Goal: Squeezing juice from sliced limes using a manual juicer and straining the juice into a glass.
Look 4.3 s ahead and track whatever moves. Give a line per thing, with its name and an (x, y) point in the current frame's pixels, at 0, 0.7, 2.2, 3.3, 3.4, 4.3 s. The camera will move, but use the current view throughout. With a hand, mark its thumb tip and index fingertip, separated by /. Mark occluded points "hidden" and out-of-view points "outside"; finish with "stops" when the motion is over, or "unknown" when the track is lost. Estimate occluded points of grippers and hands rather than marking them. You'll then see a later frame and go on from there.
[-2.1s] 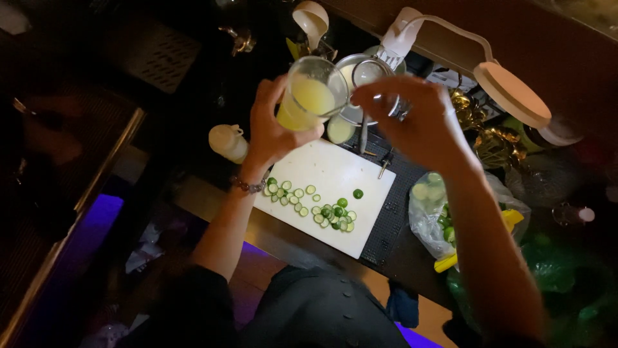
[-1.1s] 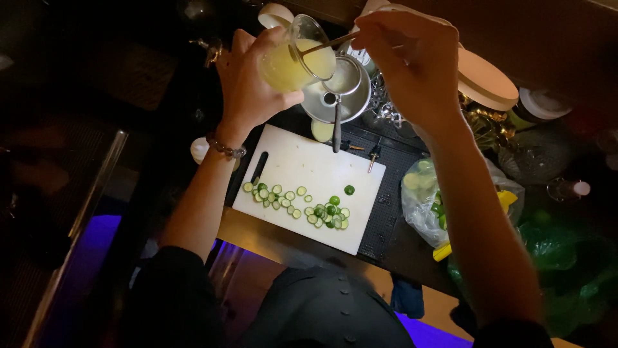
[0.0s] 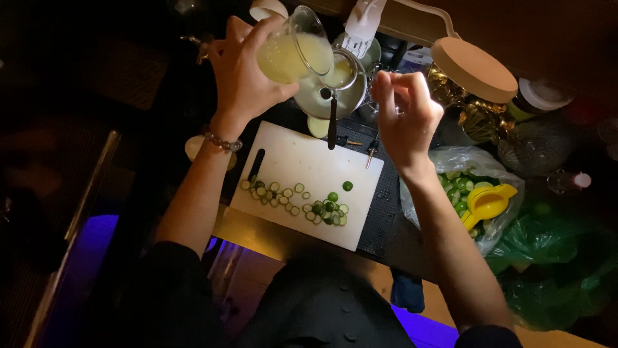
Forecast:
long gold spoon: (365, 77) (360, 70) (356, 70) (352, 79) (354, 71) (354, 71)
left hand: (290, 79)/(278, 22) (288, 81)/(283, 24) (286, 78)/(284, 21) (279, 71)/(275, 13) stops

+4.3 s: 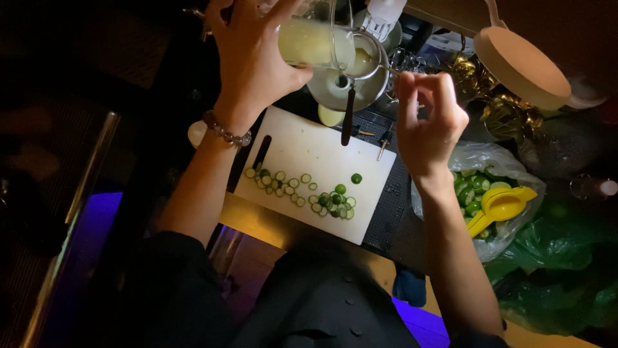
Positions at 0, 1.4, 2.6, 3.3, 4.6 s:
clear glass cup: (315, 37) (314, 32) (278, 134) stops
long gold spoon: (384, 67) (382, 66) (378, 56) (366, 66) (389, 98)
small strainer with black handle: (360, 56) (360, 56) (360, 56) (360, 56) (359, 81)
left hand: (298, 59)/outside (304, 65)/(303, 9) (297, 149)/(271, 119) (277, 141)/(246, 113) (348, 109)/(330, 104)
right hand: (406, 75)/(409, 83) (398, 73)/(404, 76) (411, 68)/(416, 78) (412, 72)/(414, 82) (382, 93)/(386, 71)

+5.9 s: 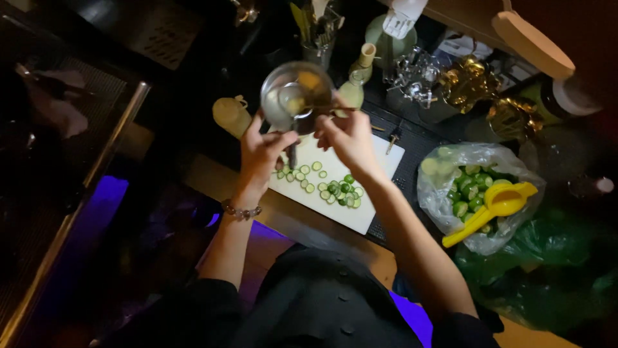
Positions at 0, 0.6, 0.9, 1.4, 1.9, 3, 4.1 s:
long gold spoon: (323, 107) (310, 143) (310, 143) (310, 143) (310, 143) (310, 143) hidden
small strainer with black handle: (295, 101) (287, 138) (287, 138) (287, 138) (287, 138) (287, 138) hidden
steel funnel: (296, 97) (287, 136) (287, 136) (287, 136) (287, 136) (287, 136) hidden
teardrop glass juice bottle: (350, 95) (350, 95) (350, 95) (350, 95) (369, 104) (606, 319) outside
metal pour spout: (394, 137) (392, 122) (392, 114) (354, 86) hidden outside outside
left hand: (294, 135)/(276, 104) (269, 155)/(271, 153) (262, 186)/(264, 183) (365, 148)/(365, 137) (352, 83)/(363, 66) (502, 283)/(497, 254) outside
right hand: (322, 117)/(328, 89) (382, 152)/(381, 131) (381, 128)/(388, 107) (350, 98)/(354, 79) (353, 93)/(353, 78) (602, 262)/(603, 222) outside

